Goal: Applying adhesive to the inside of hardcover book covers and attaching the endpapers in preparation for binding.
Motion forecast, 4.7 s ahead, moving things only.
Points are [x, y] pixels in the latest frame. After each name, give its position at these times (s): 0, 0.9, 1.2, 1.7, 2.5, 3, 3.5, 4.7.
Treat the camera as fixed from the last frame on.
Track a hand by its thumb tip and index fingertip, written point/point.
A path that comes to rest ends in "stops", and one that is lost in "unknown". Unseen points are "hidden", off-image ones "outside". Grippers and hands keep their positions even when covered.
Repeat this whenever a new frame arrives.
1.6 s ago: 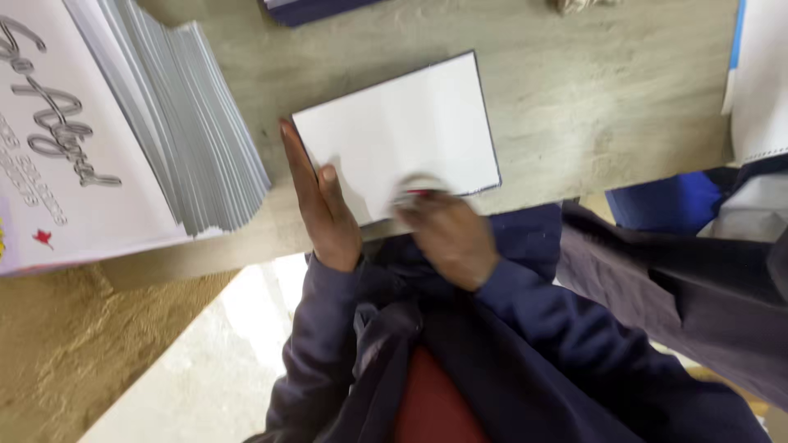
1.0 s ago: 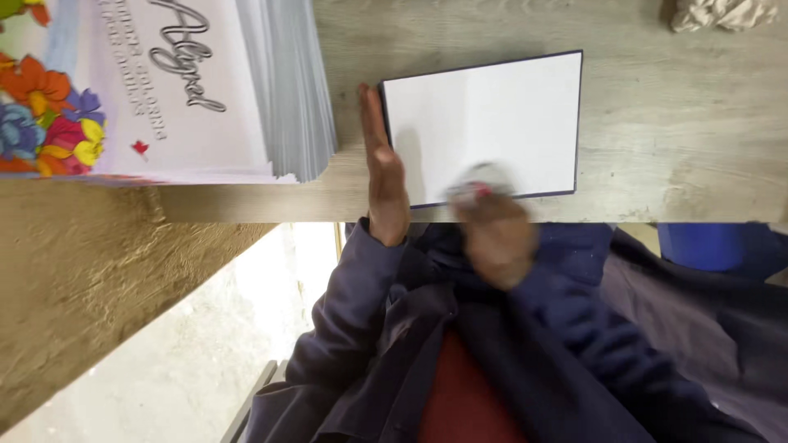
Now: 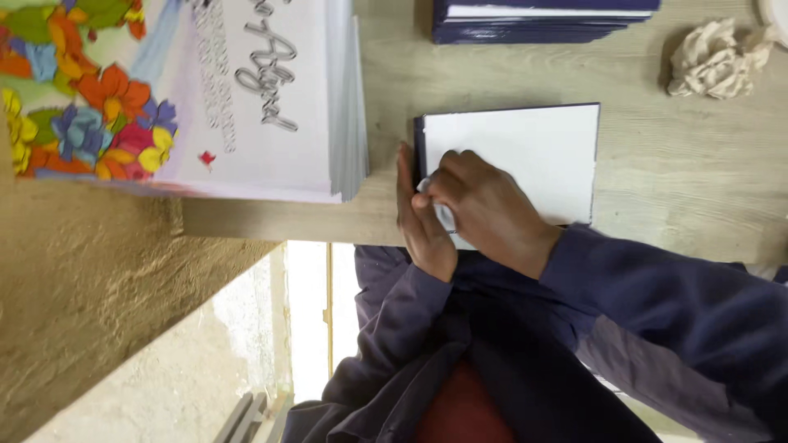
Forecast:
small white and red cloth: [438, 207] [572, 112] [603, 85] [549, 206] [390, 151] [381, 152] stops
navy hardcover book cover: [511, 170] [511, 170] [511, 170] [511, 170] [511, 170] [532, 179] [589, 72] outside
left hand: [419, 198]/[400, 153] [430, 194]/[400, 160] [430, 191]/[408, 155] [420, 187]/[394, 153] [411, 218]/[414, 192] [405, 205]/[415, 166] [475, 132]/[444, 61] outside
right hand: [463, 186]/[440, 184] [547, 147]/[529, 155] [627, 68]/[621, 85] [533, 237]/[532, 232] [575, 236]/[582, 195] [612, 250]/[622, 229] [725, 150]/[750, 86] outside

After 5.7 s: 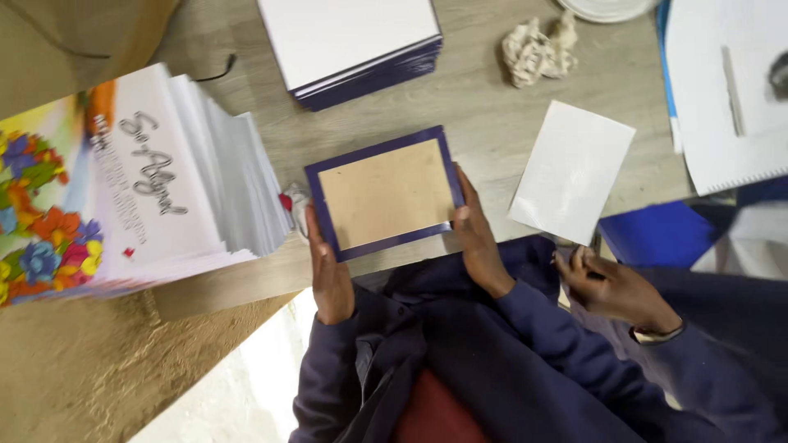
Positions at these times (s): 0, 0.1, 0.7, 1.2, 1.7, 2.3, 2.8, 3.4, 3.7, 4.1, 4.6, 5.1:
white endpaper sheet: [571, 172] [571, 172] [571, 172] [571, 172] [576, 178] [569, 180] [555, 243] [437, 258] [414, 220] [402, 211] [388, 193] [389, 191]
left hand: [318, 246]/[305, 209] [321, 249]/[306, 212] [381, 291]/[348, 264] [556, 264]/[554, 261] [576, 243]/[570, 242] [621, 227]/[607, 222] [584, 308]/[569, 291] [389, 326]/[410, 332] [324, 286]/[328, 299] [309, 227]/[302, 224] [304, 200]/[297, 174] [307, 197]/[298, 171]
right hand: [464, 210]/[461, 165] [465, 210]/[461, 164] [642, 271]/[631, 246] [655, 257]/[603, 235] [647, 252]/[601, 236] [584, 227]/[590, 217] [605, 223]/[621, 217] [518, 196]/[528, 193] [483, 181]/[489, 181] [471, 159]/[480, 161] [453, 147]/[456, 142] [451, 147]/[459, 146]

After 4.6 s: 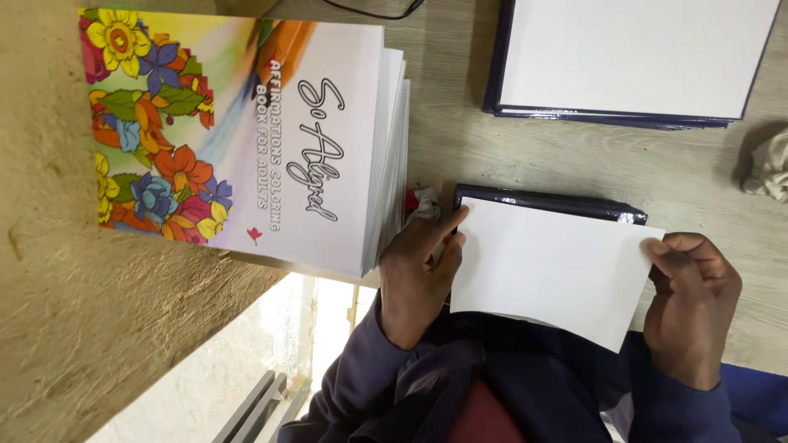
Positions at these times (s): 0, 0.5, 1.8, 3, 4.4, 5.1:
small white and red cloth: [422, 204] [422, 204] [422, 204] [422, 204] [414, 218] [610, 371]
white endpaper sheet: [552, 268] [550, 262] [544, 261] [533, 255] stops
left hand: [457, 238]/[464, 209] [458, 232]/[466, 203] [459, 231]/[463, 203] [456, 231]/[460, 201] [438, 291]/[431, 243] outside/[589, 393]
right hand: [654, 247]/[664, 246] [642, 239]/[656, 245] [631, 231]/[645, 245] [648, 271]/[668, 238] [571, 276]/[624, 218] outside/[607, 367]

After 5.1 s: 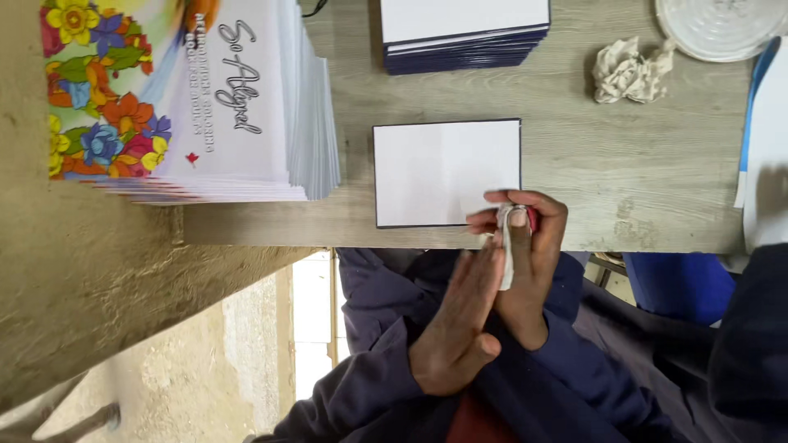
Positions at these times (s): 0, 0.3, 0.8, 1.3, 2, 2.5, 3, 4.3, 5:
small white and red cloth: [513, 234] [537, 210] [511, 162] [512, 114] [512, 207] [554, 221] [431, 220] [380, 212] [362, 152]
left hand: [497, 323]/[490, 238] [510, 243]/[498, 163] [495, 166]/[486, 111] [493, 159]/[483, 106] [497, 158]/[485, 104] [412, 133]/[419, 74] [415, 121]/[418, 95] [359, 217]/[350, 184] [351, 216]/[347, 181]
right hand: [506, 256]/[496, 209] [521, 219]/[526, 197] [506, 164]/[515, 155] [505, 129]/[520, 126] [511, 206]/[514, 204] [549, 226]/[539, 217] [448, 232]/[430, 219] [399, 212]/[390, 208] [373, 163]/[381, 156]

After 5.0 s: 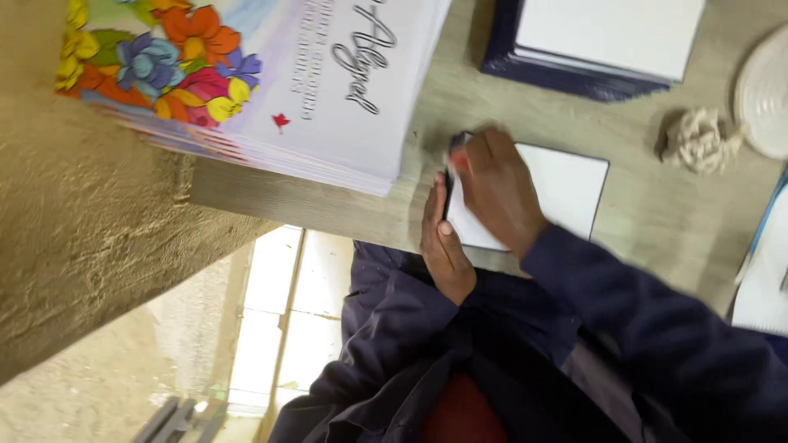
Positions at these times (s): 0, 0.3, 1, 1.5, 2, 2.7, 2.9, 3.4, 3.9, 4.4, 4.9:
small white and red cloth: [458, 154] [543, 120] hidden hidden [564, 230] [454, 259] [409, 185] [412, 152] stops
navy hardcover book cover: [527, 199] [527, 199] [527, 199] [527, 199] [527, 199] [527, 199] [527, 199] [538, 204] [613, 206] [695, 34] outside
white endpaper sheet: [527, 199] [527, 199] [527, 199] [527, 199] [527, 199] [527, 199] [527, 199] [535, 203] [598, 200] hidden hidden
left hand: [441, 227]/[440, 185] [443, 232]/[439, 184] [473, 171]/[455, 125] [478, 168]/[453, 124] [481, 171]/[455, 128] [538, 287]/[539, 248] [485, 200]/[464, 172] [463, 219]/[473, 180] [501, 208]/[547, 173] outside outside
right hand: [452, 164]/[465, 160] [533, 114]/[543, 111] [605, 155]/[621, 151] [595, 180]/[612, 182] [574, 243]/[580, 254] [580, 278]/[533, 258] [552, 278]/[575, 225] [575, 276]/[584, 246] [686, 255]/[698, 228] [784, 76]/outside [708, 3]/outside

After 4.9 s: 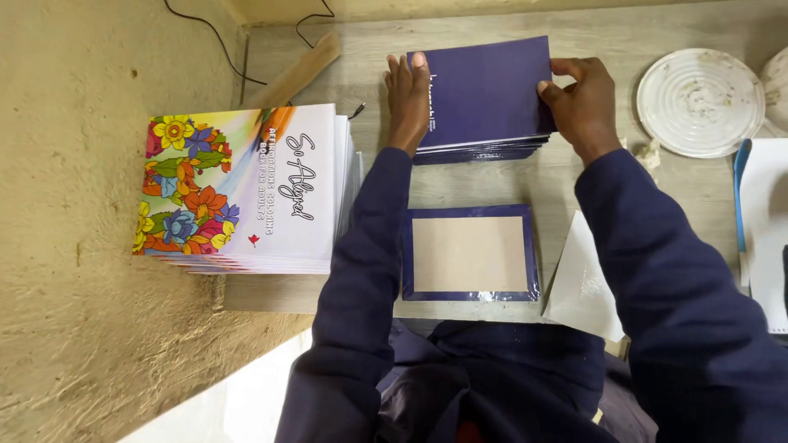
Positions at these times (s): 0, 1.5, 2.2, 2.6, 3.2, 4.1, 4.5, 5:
navy hardcover book cover: [481, 94] [484, 110] stops
white endpaper sheet: [584, 281] [594, 275] [609, 269] [606, 256] [588, 288] [489, 275] [485, 264] [474, 268]
left hand: [416, 56]/[400, 54] [607, 348]/[607, 345] [631, 323]/[628, 321] [686, 300]/[683, 303] [620, 326]/[620, 331] [411, 258]/[414, 238] [406, 242]/[409, 221] [409, 239]/[412, 218]
right hand: [543, 83]/[548, 68] [671, 352]/[628, 334] [671, 342]/[637, 322] [614, 297]/[615, 289] [632, 300]/[654, 305] [550, 237]/[561, 246] [534, 226]/[546, 231] [529, 227]/[544, 232]

